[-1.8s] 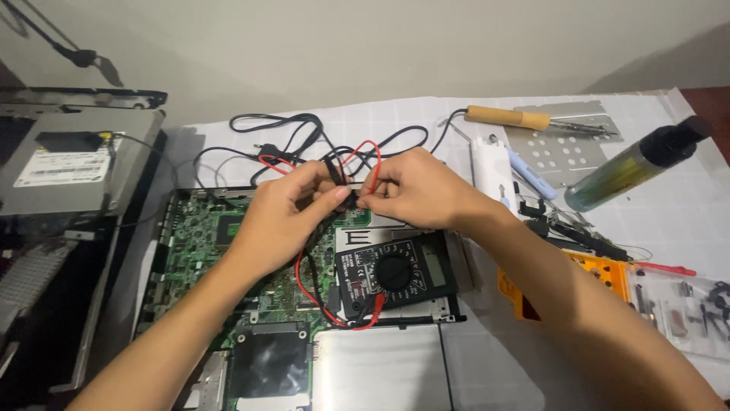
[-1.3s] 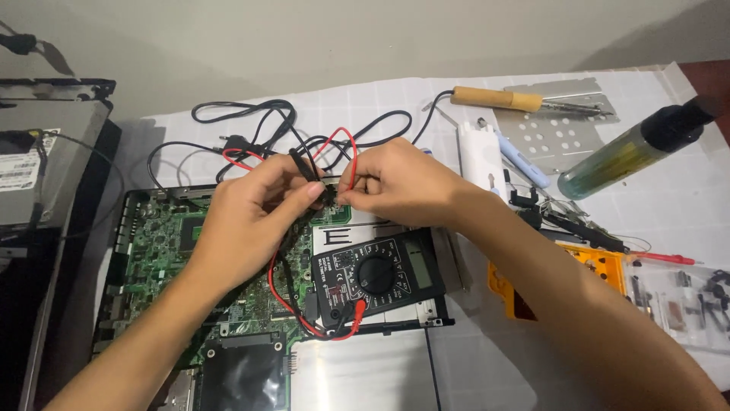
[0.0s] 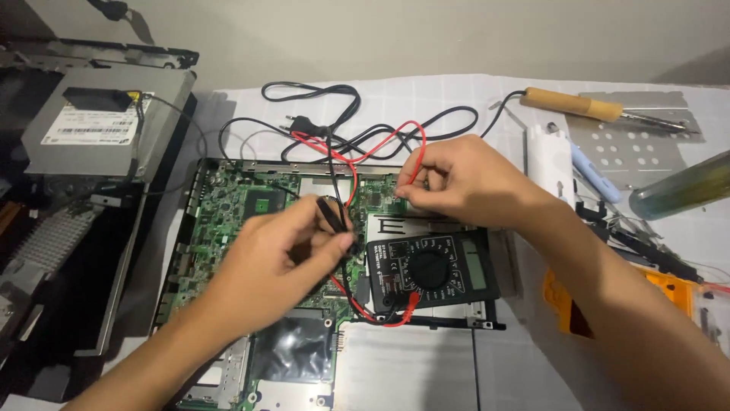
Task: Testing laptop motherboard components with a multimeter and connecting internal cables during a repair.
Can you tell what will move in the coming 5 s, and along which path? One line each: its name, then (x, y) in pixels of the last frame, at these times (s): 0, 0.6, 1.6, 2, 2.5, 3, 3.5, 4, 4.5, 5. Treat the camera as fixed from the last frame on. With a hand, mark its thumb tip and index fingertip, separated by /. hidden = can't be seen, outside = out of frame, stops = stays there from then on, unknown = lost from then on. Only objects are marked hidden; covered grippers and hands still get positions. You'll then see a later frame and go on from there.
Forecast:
black multimeter probe: (333, 219) (320, 242) (333, 253) (336, 263) (340, 248) (381, 221) (334, 234) (336, 241) (324, 248) (333, 235)
left hand: (348, 243)/(337, 245) (332, 263)/(336, 265) (342, 272)/(338, 273) (339, 287)/(344, 264) (338, 284)/(342, 252) (385, 254)/(380, 219) (351, 264)/(353, 250) (351, 268)/(329, 268) (339, 273)/(338, 257) (349, 256)/(341, 247)

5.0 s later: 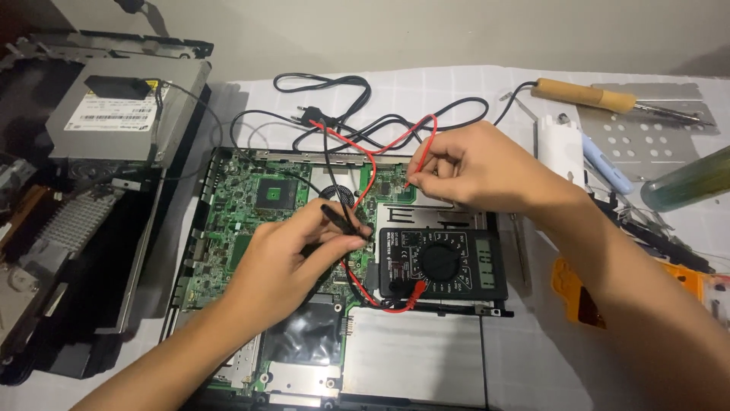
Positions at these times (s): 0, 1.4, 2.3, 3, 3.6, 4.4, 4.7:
red multimeter probe: (422, 160) (424, 157) (423, 156) (422, 155) (425, 144) (415, 146) (414, 146)
black multimeter probe: (343, 223) (365, 218) stops
left hand: (359, 244)/(351, 235) (362, 256)/(361, 207) (362, 254)/(362, 204) (353, 248)/(357, 205) (348, 242)/(357, 204) (324, 231)/(332, 197) (323, 236)/(333, 201)
right hand: (414, 182)/(415, 187) (415, 181)/(413, 189) (415, 181)/(415, 188) (413, 181)/(414, 189) (414, 160)/(414, 169) (407, 164)/(399, 171) (402, 168)/(404, 174)

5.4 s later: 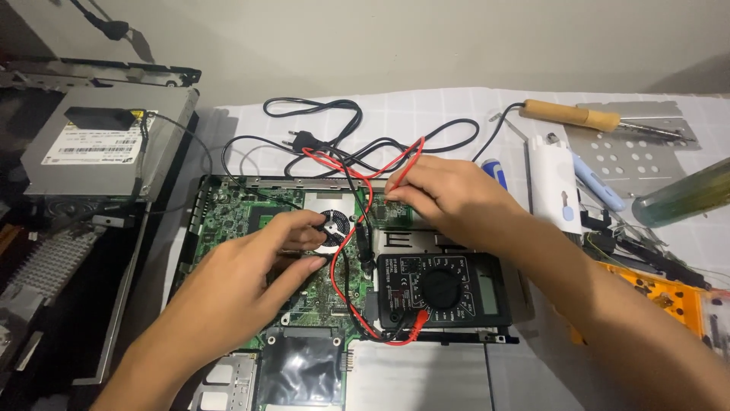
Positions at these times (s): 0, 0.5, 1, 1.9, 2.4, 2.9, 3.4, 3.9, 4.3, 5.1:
red multimeter probe: (405, 171) (398, 178) (405, 179) (407, 181) (407, 186) (408, 189) (409, 186) (408, 188) (407, 188) (402, 186)
right hand: (394, 192)/(394, 199) (383, 203)/(384, 204) (396, 199)/(401, 208) (392, 207)/(397, 216) (388, 215)/(389, 218) (392, 218)/(397, 223) (391, 213)/(392, 219) (391, 218)/(395, 222) (392, 219)/(395, 222) (395, 204)/(389, 215)

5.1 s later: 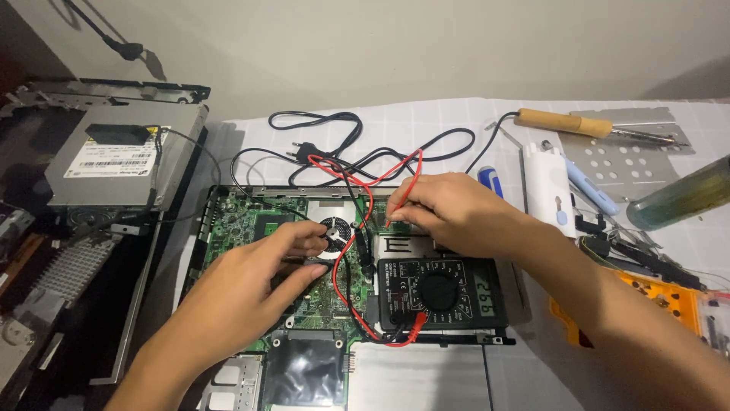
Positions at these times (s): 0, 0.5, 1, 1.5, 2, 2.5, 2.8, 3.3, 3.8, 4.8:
red multimeter probe: (405, 194) (405, 192) (405, 193) (409, 191) (410, 193) (407, 195) (407, 196) (422, 169) (460, 174) (402, 176)
left hand: (319, 273)/(324, 235) (319, 272)/(325, 235) (319, 272)/(325, 235) (318, 272)/(326, 235) (320, 271)/(325, 237) (320, 272)/(326, 237) (319, 272)/(325, 235) (313, 261)/(352, 248) (288, 260)/(368, 223) (318, 241)/(347, 218)
right hand: (398, 211)/(393, 222) (400, 209)/(391, 221) (402, 207)/(392, 221) (405, 208)/(397, 224) (404, 212)/(399, 222) (393, 223)/(397, 229) (394, 223)/(399, 228) (409, 192)/(406, 193) (456, 194)/(455, 205) (390, 202)/(390, 194)

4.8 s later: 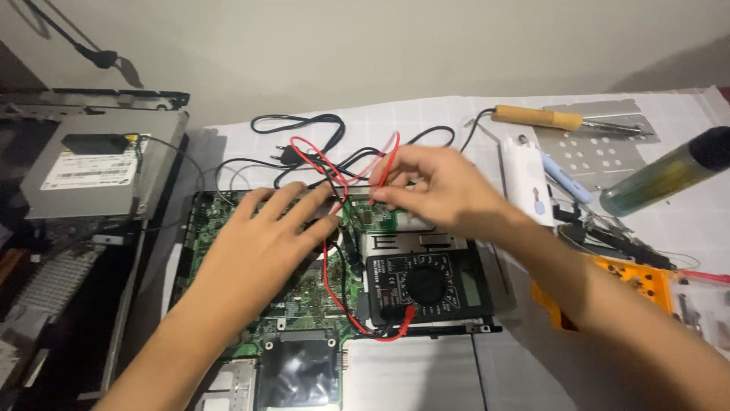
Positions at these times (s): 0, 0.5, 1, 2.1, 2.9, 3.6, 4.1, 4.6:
red multimeter probe: (386, 171) (369, 186) (367, 187) (364, 186) (366, 185) (366, 185) (375, 171) (374, 172)
right hand: (375, 198)/(374, 189) (365, 207)/(360, 210) (370, 206)/(361, 208) (364, 209)/(364, 207) (363, 208)/(363, 206) (363, 208)/(363, 205) (370, 186)/(366, 184) (369, 186)/(366, 190)

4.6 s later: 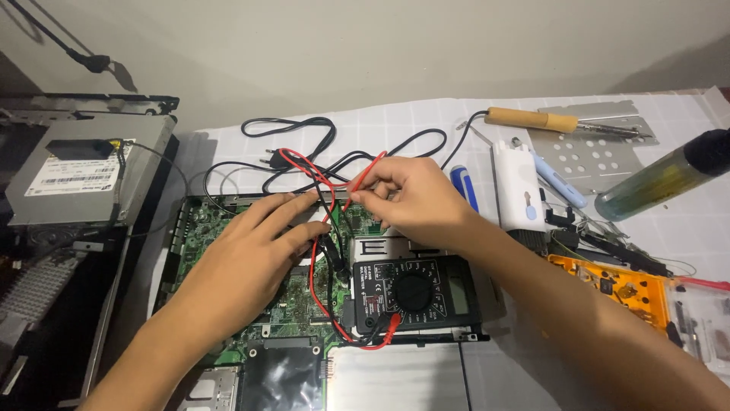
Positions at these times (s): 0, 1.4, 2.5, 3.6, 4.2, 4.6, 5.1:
red multimeter probe: (359, 180) (365, 177) (362, 179) (363, 189) (365, 179) (371, 174) (379, 165)
right hand: (354, 194)/(351, 199) (363, 191)/(357, 194) (358, 199)/(356, 197) (383, 205)/(369, 214) (356, 203)/(359, 194) (362, 183)/(363, 188) (360, 192)/(367, 182)

